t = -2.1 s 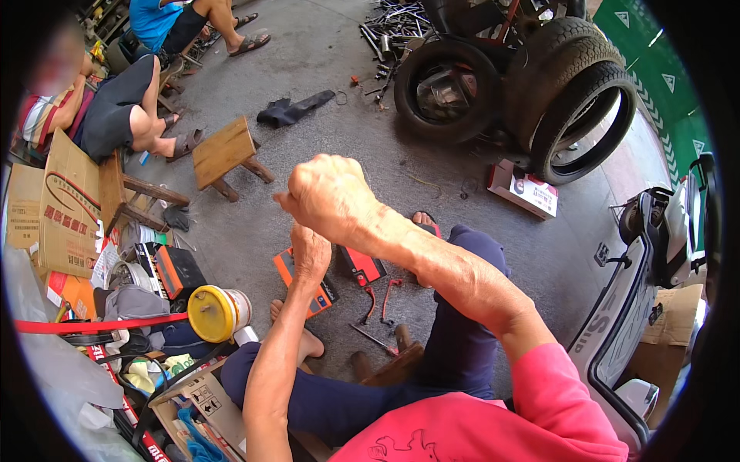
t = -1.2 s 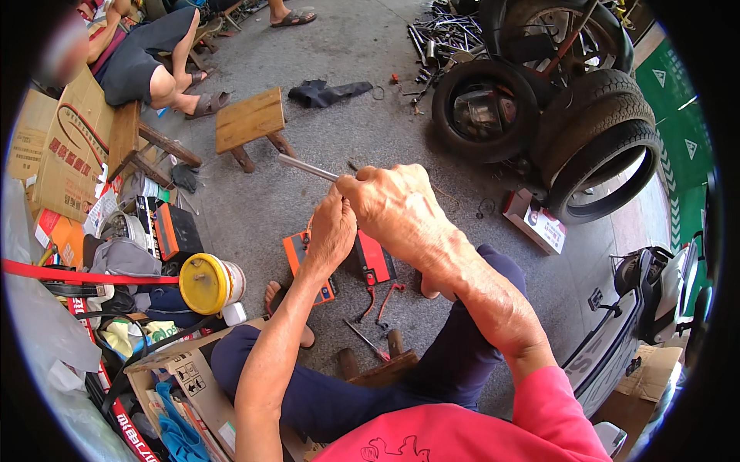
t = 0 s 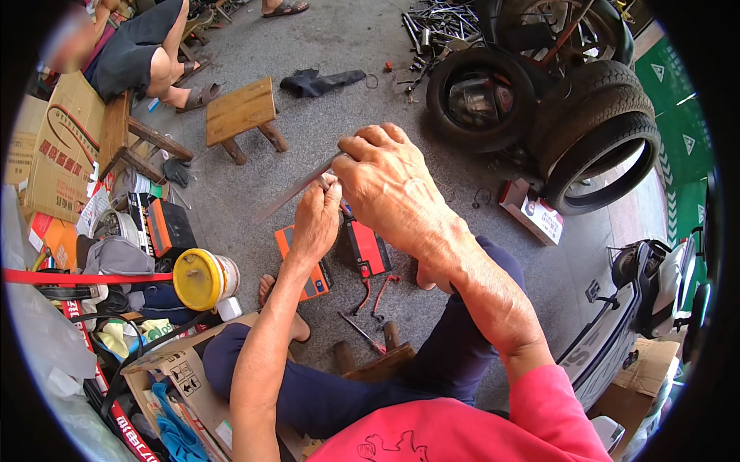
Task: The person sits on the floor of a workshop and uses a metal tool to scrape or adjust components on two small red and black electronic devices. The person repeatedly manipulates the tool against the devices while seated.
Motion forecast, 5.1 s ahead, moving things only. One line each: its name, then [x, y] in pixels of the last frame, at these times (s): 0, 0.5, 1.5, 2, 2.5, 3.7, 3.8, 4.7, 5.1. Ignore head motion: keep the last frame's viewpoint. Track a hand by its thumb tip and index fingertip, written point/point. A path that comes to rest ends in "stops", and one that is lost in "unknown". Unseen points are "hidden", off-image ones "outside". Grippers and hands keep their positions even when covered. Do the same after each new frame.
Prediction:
metal T-handle socket wrench: [321, 170] [363, 152] [329, 192] [301, 189] [293, 189] [308, 195] [307, 194] [313, 186] [318, 191]
left hand: [337, 181]/[339, 186] [354, 200]/[344, 193] [345, 199]/[338, 190] [351, 210]/[345, 204] [326, 202]/[327, 200] [284, 181]/[307, 186] [287, 186]/[310, 191] [330, 241]/[343, 248] [351, 255]/[359, 259]
right hand: [352, 185]/[353, 176] [340, 185]/[351, 182] [344, 190]/[339, 178] [331, 199]/[336, 189] [322, 200]/[323, 190] [331, 203]/[328, 193] [329, 201]/[328, 192] [329, 191]/[344, 200] [339, 202]/[348, 207]

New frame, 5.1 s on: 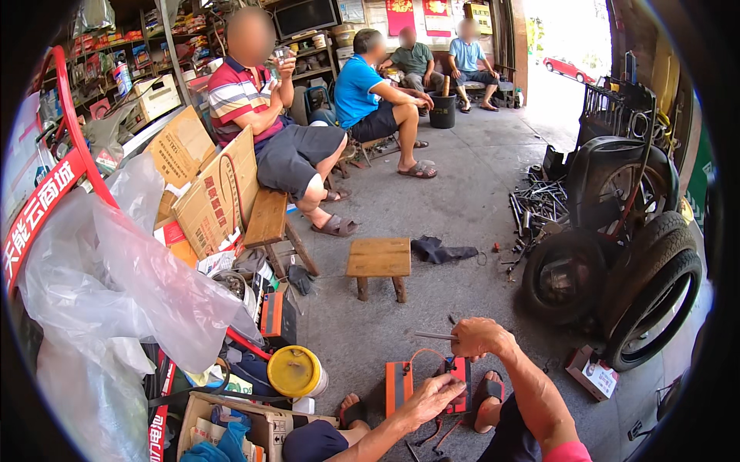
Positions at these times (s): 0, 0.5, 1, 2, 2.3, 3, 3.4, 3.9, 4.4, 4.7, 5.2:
metal T-handle socket wrench: [449, 338] [440, 347] [445, 338] [447, 340] [455, 334] [460, 314] [419, 331] [394, 332] [399, 331] [397, 336] [393, 338]
left hand: [462, 383]/[462, 389] [460, 387]/[462, 392] [468, 385]/[468, 392] [472, 391]/[472, 397] [477, 393]/[472, 398] [413, 368]/[410, 368] [404, 365]/[401, 363] [412, 360]/[407, 357] stops
right hand: [461, 348]/[464, 353] [452, 354]/[456, 354] [456, 348]/[460, 351] [455, 348]/[460, 351] [461, 344]/[463, 349] [469, 327]/[468, 324] [427, 345]/[433, 342] [404, 343]/[410, 338] [413, 341]/[418, 337] stops

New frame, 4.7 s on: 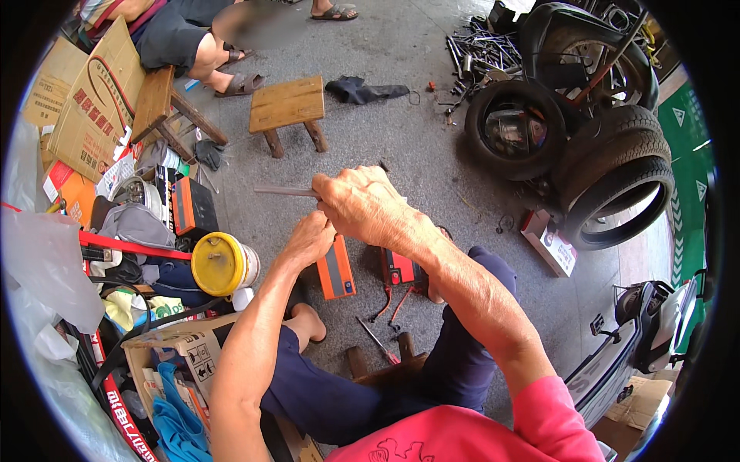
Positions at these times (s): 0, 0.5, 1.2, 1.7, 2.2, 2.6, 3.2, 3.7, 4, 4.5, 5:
metal T-handle socket wrench: [309, 193] [305, 196] [292, 181] [309, 190] [312, 193] [308, 200] [291, 221] [281, 225] [280, 225] [306, 205] [314, 190]
left hand: [336, 216]/[331, 224] [336, 219]/[333, 217] [332, 209]/[330, 215] [333, 214]/[324, 223] [337, 219]/[328, 226] [334, 222]/[331, 224] [331, 221]/[328, 199] [338, 229]/[329, 197] [337, 228]/[330, 199] [329, 230]/[325, 207] [321, 215]/[325, 205]
right hand: [327, 201]/[330, 193] [325, 205]/[329, 197] [312, 187]/[317, 180] [327, 199]/[332, 188] [330, 200]/[336, 189] [330, 208]/[334, 197] [309, 220]/[305, 206] [308, 226]/[298, 203] [305, 228]/[296, 210] [279, 275]/[267, 249] [283, 205]/[337, 212]

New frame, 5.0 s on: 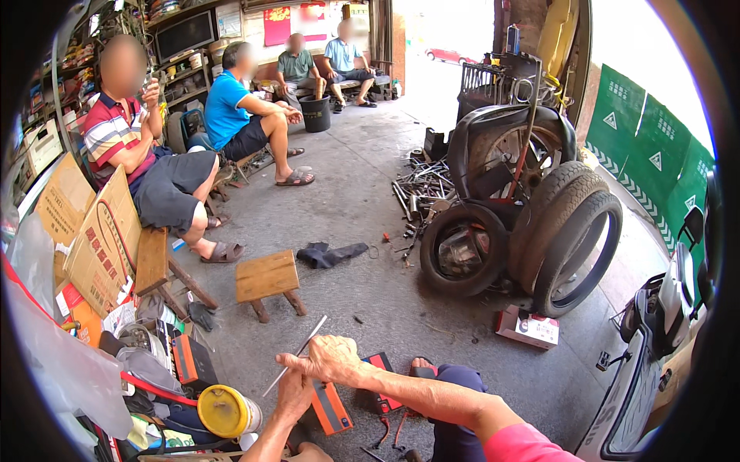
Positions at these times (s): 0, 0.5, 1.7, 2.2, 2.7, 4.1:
metal T-handle socket wrench: [301, 351] [289, 351] [261, 429] [282, 428] [326, 357] [326, 377]
left hand: [310, 369]/[312, 361] [303, 368]/[297, 357] [219, 359]/[224, 357] [257, 362]/[261, 355] [341, 365]/[342, 357] [350, 402]/[348, 393]
right hand: [280, 364]/[321, 365] [267, 370]/[294, 356] [382, 407]/[387, 407] [385, 402]/[393, 399] [330, 382]/[339, 366] [345, 395]/[352, 392]

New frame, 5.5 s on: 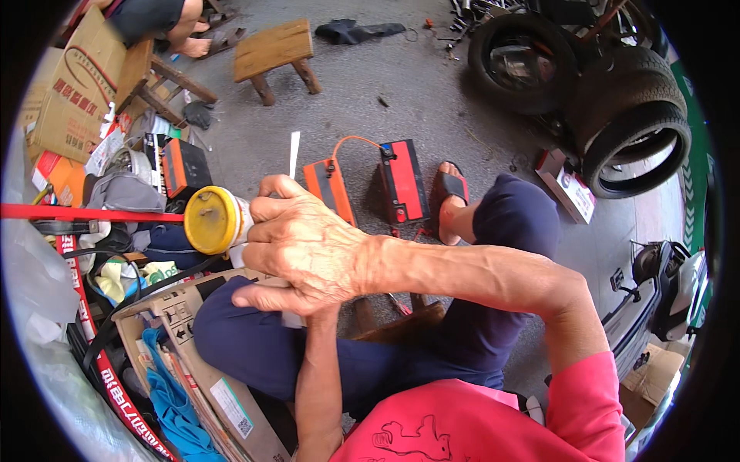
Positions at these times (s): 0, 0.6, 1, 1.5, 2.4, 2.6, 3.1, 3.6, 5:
metal T-handle socket wrench: [293, 167] [306, 249] [305, 230] [305, 225] [302, 216] [310, 225] [302, 206] [296, 255] [286, 248]
left hand: [296, 219]/[280, 213] [329, 223]/[330, 218] [329, 221]/[324, 201] [338, 202]/[330, 204] [336, 212]/[330, 208] [337, 203]/[331, 207] [329, 210]/[323, 194] [334, 215]/[335, 223] [267, 227]/[317, 247]
right hand: [260, 305]/[267, 265] [397, 75]/[413, 66] [428, 76]/[450, 90] [421, 85]/[444, 103] [418, 81]/[437, 87] [426, 165]/[433, 166] [345, 232]/[347, 219] [340, 233]/[343, 224] [355, 234]/[345, 231]

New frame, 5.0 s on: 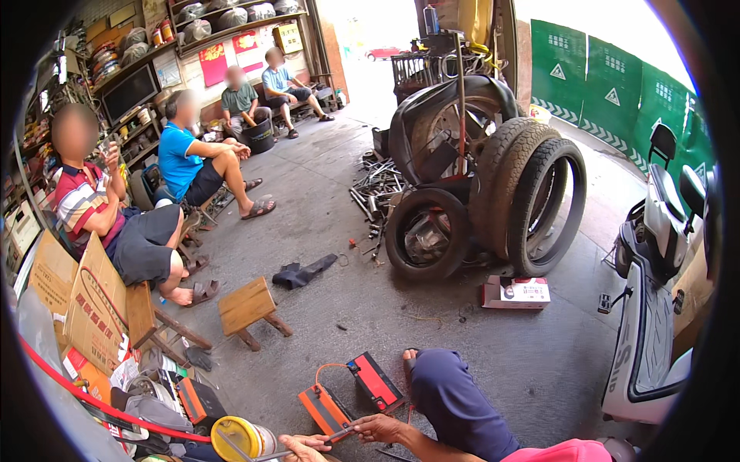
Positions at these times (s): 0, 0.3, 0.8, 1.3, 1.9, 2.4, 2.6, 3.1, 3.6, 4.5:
metal T-handle socket wrench: [303, 446] [329, 435] [285, 460] [379, 409] [424, 410] [421, 398] [421, 397] [421, 392] [395, 373] [364, 393]
left hand: [284, 430]/[321, 437] [277, 437]/[310, 440] [292, 435]/[315, 438] [376, 414]/[374, 427] [419, 408]/[407, 402] [423, 402]/[398, 388] [424, 399]/[399, 386] [425, 399]/[400, 382] [411, 391]/[382, 376] [385, 394]/[382, 389]
right hand: [356, 427]/[348, 427] [344, 419]/[347, 417] [334, 420]/[334, 412] [364, 413]/[371, 409] [426, 418]/[422, 412] [422, 402]/[417, 395] [422, 401]/[417, 394] [417, 396]/[414, 390] [395, 377]/[388, 360] [402, 447]/[403, 427]

